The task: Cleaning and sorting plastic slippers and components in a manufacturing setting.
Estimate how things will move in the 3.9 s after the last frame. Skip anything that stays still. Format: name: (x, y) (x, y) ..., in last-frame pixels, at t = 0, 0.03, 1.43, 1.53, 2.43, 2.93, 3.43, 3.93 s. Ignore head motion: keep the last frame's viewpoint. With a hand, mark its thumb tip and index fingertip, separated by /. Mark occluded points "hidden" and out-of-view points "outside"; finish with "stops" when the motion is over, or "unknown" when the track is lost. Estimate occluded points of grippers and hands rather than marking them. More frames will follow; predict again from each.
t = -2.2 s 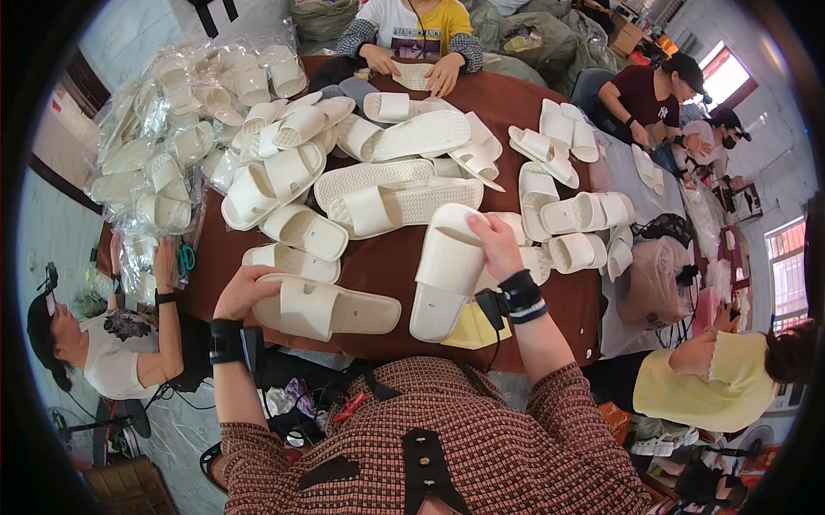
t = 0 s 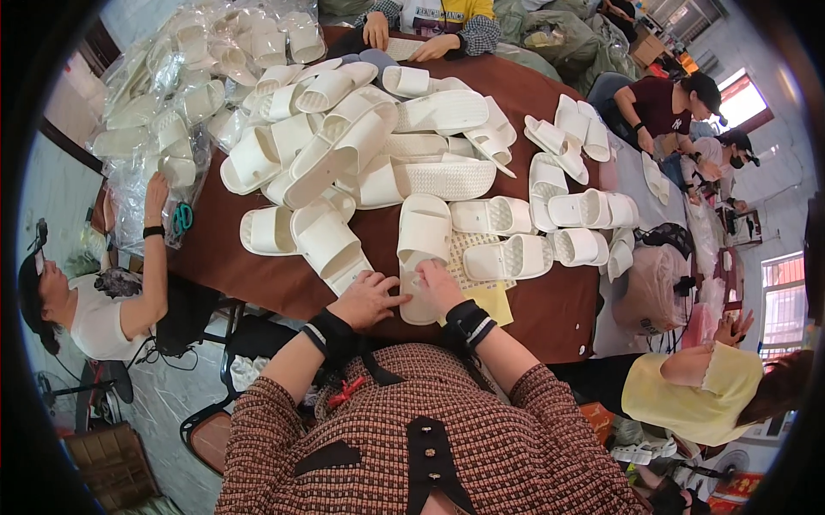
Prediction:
right hand: (421, 279)/(421, 275) (420, 278)/(420, 272) (424, 274)/(422, 266) (427, 274)/(425, 266) (444, 275)/(441, 266) (431, 304)/(429, 292) (442, 301)/(439, 289) (444, 291)/(438, 282)

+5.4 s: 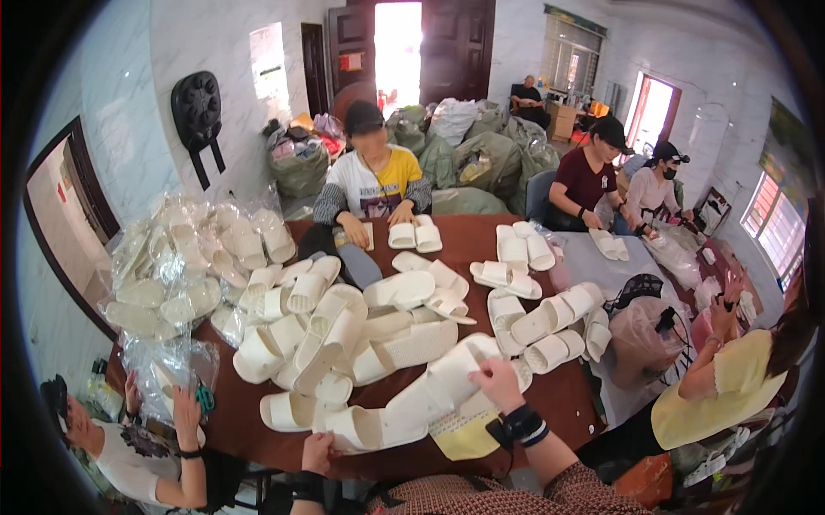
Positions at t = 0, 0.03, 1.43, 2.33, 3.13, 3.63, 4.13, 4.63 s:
white plastic slipper: (445, 382) (446, 385) (408, 413) (538, 302) (527, 302) stops
white plastic slipper: (370, 429) (370, 426) (363, 417) (523, 284) stops
left hand: (330, 432)/(334, 440) (334, 430)/(338, 439) (337, 426)/(341, 426) (358, 402)/(362, 397) (451, 395)/(454, 371) (465, 397)/(459, 379) (466, 400)/(464, 390) (465, 420)/(467, 413)
right hand: (470, 376)/(481, 374) (469, 379)/(481, 379) (425, 416)/(426, 419) (547, 322)/(546, 319) (470, 283)/(455, 271) (459, 290)/(440, 278) (461, 293)/(453, 284) (482, 290)/(481, 283)

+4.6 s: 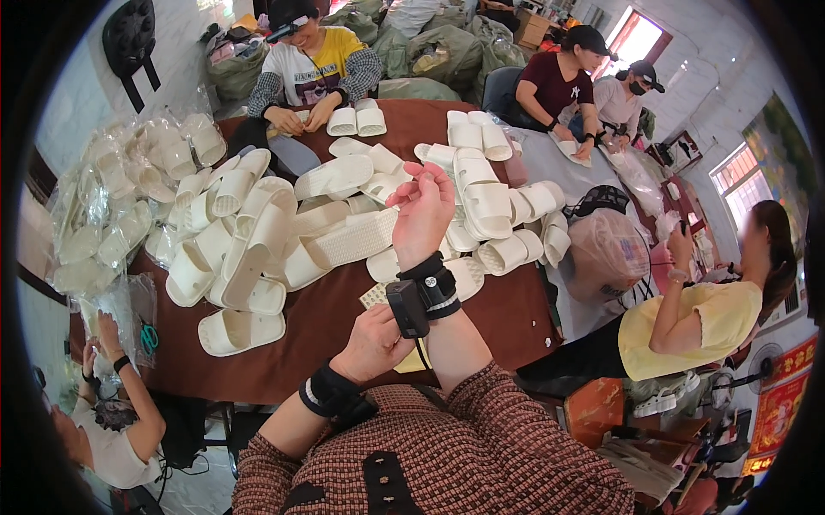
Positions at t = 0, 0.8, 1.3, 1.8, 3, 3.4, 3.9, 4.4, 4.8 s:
white plastic slipper: (266, 224) (266, 224) (266, 224) (259, 230) (309, 302) (331, 300) (339, 300) (347, 314) (345, 324)
white plastic slipper: (239, 264) (239, 264) (239, 264) (239, 264) (239, 264) (239, 264) (254, 301) (272, 320) (273, 320)
left hand: (411, 334)/(413, 327) (400, 314)/(399, 294) (407, 326)/(405, 298) (241, 279)/(229, 270) (291, 329)/(301, 325) (300, 321)/(303, 320) (257, 333)/(235, 323) (284, 354)/(272, 349) (292, 353)/(281, 349)
right hand: (430, 175)/(429, 167) (383, 185)/(381, 174) (396, 187)/(391, 182) (408, 244)/(410, 242) (358, 298)/(357, 285) (353, 319)/(344, 307) (366, 318)/(356, 308) (374, 331)/(364, 320) (373, 335)/(368, 327)

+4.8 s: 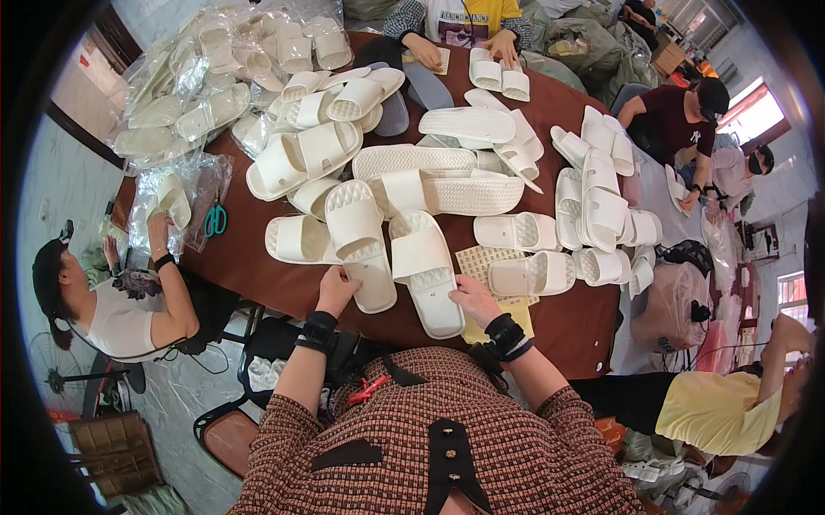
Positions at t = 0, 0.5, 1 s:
left hand: (358, 281)/(347, 273) (354, 290)/(350, 291) (376, 309)/(382, 297)

